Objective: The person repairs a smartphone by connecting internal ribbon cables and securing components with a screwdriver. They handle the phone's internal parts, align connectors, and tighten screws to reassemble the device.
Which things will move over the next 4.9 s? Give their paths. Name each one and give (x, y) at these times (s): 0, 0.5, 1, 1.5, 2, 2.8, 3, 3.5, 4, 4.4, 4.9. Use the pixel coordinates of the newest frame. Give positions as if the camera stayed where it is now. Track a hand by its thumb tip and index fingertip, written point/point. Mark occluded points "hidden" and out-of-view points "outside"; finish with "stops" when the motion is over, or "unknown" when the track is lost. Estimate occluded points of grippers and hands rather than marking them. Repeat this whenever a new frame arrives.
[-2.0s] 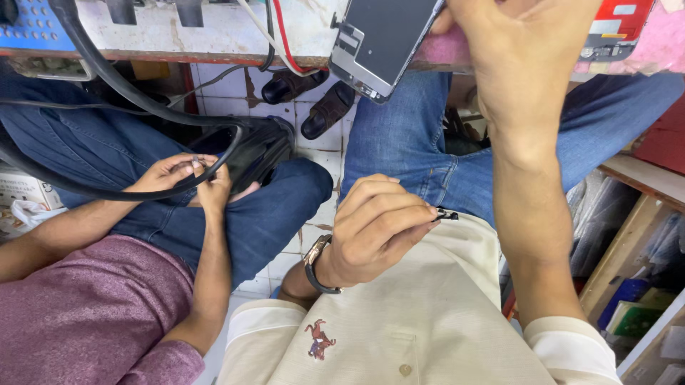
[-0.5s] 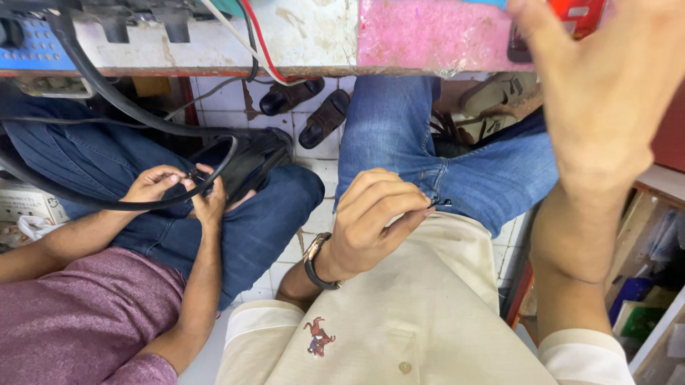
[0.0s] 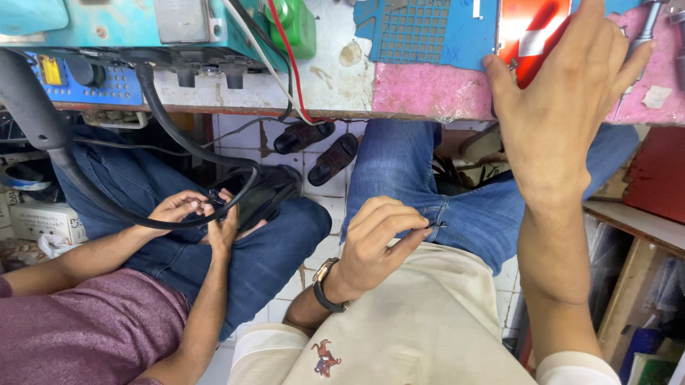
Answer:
phone screen with red backing: (531, 37) (533, 29) outside (616, 20) (564, 41) (588, 36) (579, 35) (570, 34) (577, 27) (582, 26) (577, 30)
small black ribbon cable: (437, 225) (440, 222) (447, 175) (518, 34) (549, 27) (474, 36) hidden hidden hidden hidden hidden
left hand: (430, 230)/(422, 222) (432, 227)/(424, 217) (438, 181)/(434, 166) (512, 45)/outside (540, 32)/(537, 7) (466, 23)/(460, 21) (477, 11)/outside (536, 20)/outside (534, 18)/(529, 7) (535, 23)/(529, 13) (542, 19)/(539, 4)
right hand: (498, 77)/(581, 9) (499, 60)/(572, 26) (534, 10)/outside (552, 56)/outside (544, 60)/(562, 48) (575, 46)/(634, 2) (563, 47)/outside (549, 47)/outside (543, 50)/(605, 3) (543, 52)/(601, 5) (539, 54)/(595, 3)

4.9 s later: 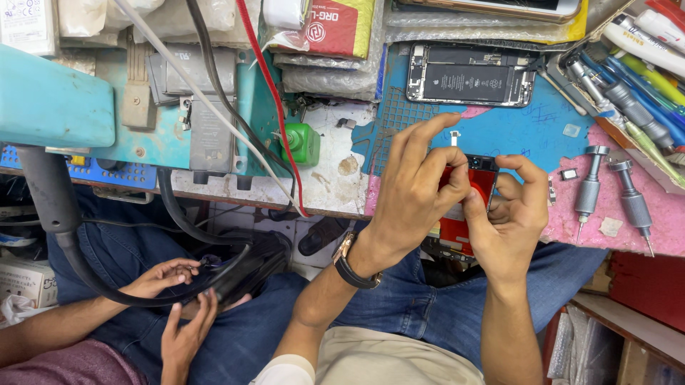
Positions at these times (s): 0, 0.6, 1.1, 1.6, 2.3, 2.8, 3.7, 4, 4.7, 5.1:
phone screen with red backing: (462, 209) (457, 217) (458, 210) (463, 205) (460, 201) (458, 203) (457, 223) (454, 218) stops
small black ribbon cable: hidden hidden (413, 160) (413, 160) (413, 160) (413, 160) (413, 160) (416, 160) (463, 180) (455, 180)
left hand: (463, 169)/(456, 162) (453, 178)/(453, 160) (458, 189)/(461, 170) (467, 188)/(464, 177) (471, 193)/(467, 179) (451, 208)/(448, 198) (396, 190)/(399, 166) (414, 167)/(410, 155) (451, 191)/(458, 173) (452, 188)/(459, 160)
right hand: (469, 187)/(502, 157) (484, 181)/(510, 171) (479, 184)/(476, 176) (478, 184)/(474, 178) (476, 187)/(472, 179) (478, 184)/(469, 179) (486, 175)/(489, 170) (479, 178)/(489, 166) (478, 184)/(480, 174) (477, 184)/(475, 176)

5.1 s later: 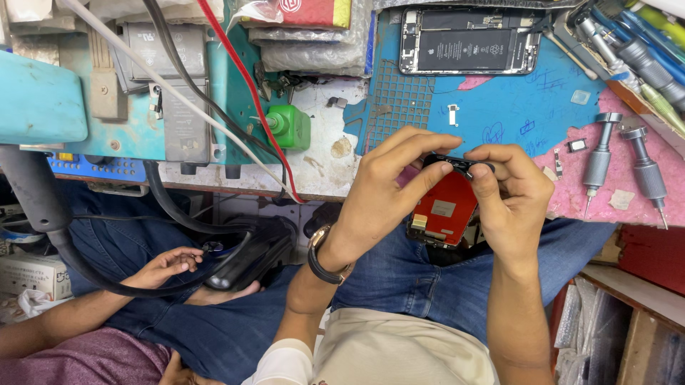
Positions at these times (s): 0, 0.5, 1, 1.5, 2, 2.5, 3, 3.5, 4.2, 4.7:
phone screen with red backing: (447, 202) (451, 205) (451, 205) (447, 204) (446, 204) (449, 203) (451, 205) (451, 206) (453, 205) (463, 196)
small black ribbon cable: (452, 161) (452, 165) (455, 168) (454, 167) (456, 170) (457, 170) (459, 171) (460, 172) (459, 162) (468, 137)
left hand: (448, 171)/(455, 140) (444, 168)/(456, 143) (443, 170)/(449, 139) (443, 167)/(446, 139) (446, 171)/(448, 142) (438, 167)/(447, 145) (445, 172)/(450, 146) (444, 172)/(450, 146) (449, 160)/(455, 131) (457, 143)/(466, 111)
right hand: (475, 164)/(473, 155) (473, 162)/(471, 156) (468, 166)/(470, 157) (468, 165)/(467, 154) (464, 165)/(464, 153) (466, 161)/(469, 154) (465, 161)/(468, 156) (464, 161)/(468, 163) (462, 154)/(482, 142) (474, 138)/(488, 121)

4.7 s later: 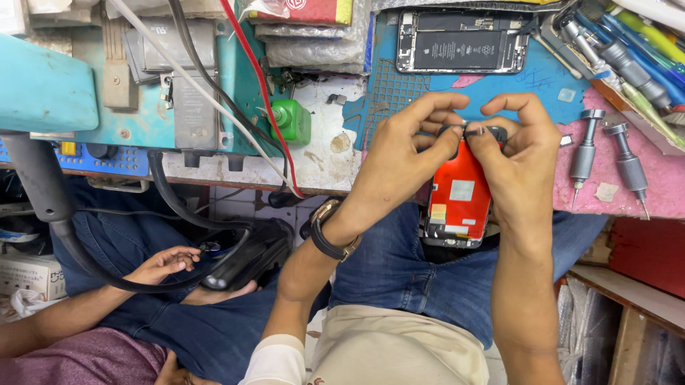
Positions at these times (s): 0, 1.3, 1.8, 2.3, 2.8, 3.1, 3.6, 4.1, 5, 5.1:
phone screen with red backing: (462, 186) (457, 161) (403, 221) (413, 227) (430, 241) (432, 249) (425, 249) (422, 252) stops
small black ribbon cable: (467, 129) (440, 118) (388, 184) (401, 190) (422, 200) (425, 207) (421, 214) hidden hidden hidden
small black earpiece speaker: (565, 140) (565, 140) (565, 140) (567, 152) (568, 165) (522, 195) (447, 218) (436, 221) stops
left hand: (456, 134)/(464, 102) (439, 110)/(441, 80) (385, 179)/(385, 153) (398, 186)/(401, 161) (415, 200)/(418, 172) (418, 210)/(421, 179) (416, 214)/(419, 184) (421, 224)/(424, 190) stops
right hand: (472, 129)/(486, 112) (560, 106)/(550, 102) (576, 169)/(577, 145) (561, 154)/(560, 138) (598, 161)/(573, 166) (537, 199)/(530, 192) (442, 220)/(465, 206) (430, 225)/(457, 211) (434, 225)/(442, 210) (432, 228)/(441, 206)

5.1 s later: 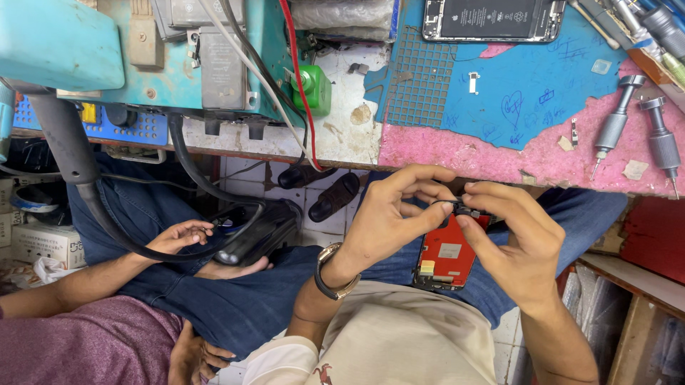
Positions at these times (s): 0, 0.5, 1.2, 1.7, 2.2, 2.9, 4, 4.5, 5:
phone screen with red backing: (448, 245) (450, 236) (452, 241) (449, 246) (448, 249) (450, 241) (437, 226) stops
small black ribbon cable: hidden hidden hidden hidden (442, 211) (442, 202) (423, 188) stops
small black earpiece speaker: (463, 207) (466, 212) (467, 214) (461, 212) (458, 210) (461, 196) (442, 179) stops
small silver metal bracket: (473, 82) (473, 82) (473, 82) (473, 82) (473, 82) (473, 82) hidden (488, 87) (471, 118)
left hand: (447, 212)/(451, 174) (446, 217)/(451, 180) (447, 218)/(454, 185) (445, 219)/(451, 187) (450, 219)/(450, 187) (447, 236)/(454, 206) (430, 221)/(438, 194) stops
right hand: (460, 218)/(472, 195) (476, 221)/(468, 203) (474, 217)/(469, 206) (468, 213)/(469, 217) (463, 211)/(466, 216) (471, 200)/(471, 196) (473, 93)/(471, 82) (506, 90)/(494, 72) (515, 103)/(490, 84)

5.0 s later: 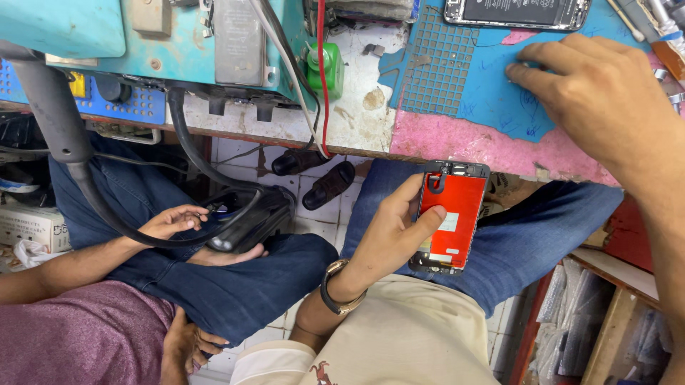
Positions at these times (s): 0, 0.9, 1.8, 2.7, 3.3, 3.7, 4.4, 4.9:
small black ribbon cable: (438, 178) (442, 178) (444, 185) (441, 188) (442, 189) (440, 198) (445, 204) (444, 204)
small silver metal bracket: (502, 107) (466, 168) (466, 175) (462, 179) (464, 178) (462, 192) (467, 201) (466, 202)
left hand: (443, 212)/(452, 186) (447, 209)/(454, 181) (449, 217)/(457, 189) (443, 216)/(454, 196) (447, 217)/(455, 194) (459, 213)/(457, 198) (465, 212)/(461, 201) (464, 213)/(457, 207)
right hand: (546, 93)/(521, 70) (471, 187)/(467, 162) (477, 191)/(484, 173) (479, 193)/(481, 173) (479, 188)/(485, 170) (476, 205)/(481, 188) (475, 213)/(479, 186) (476, 214)/(479, 182)

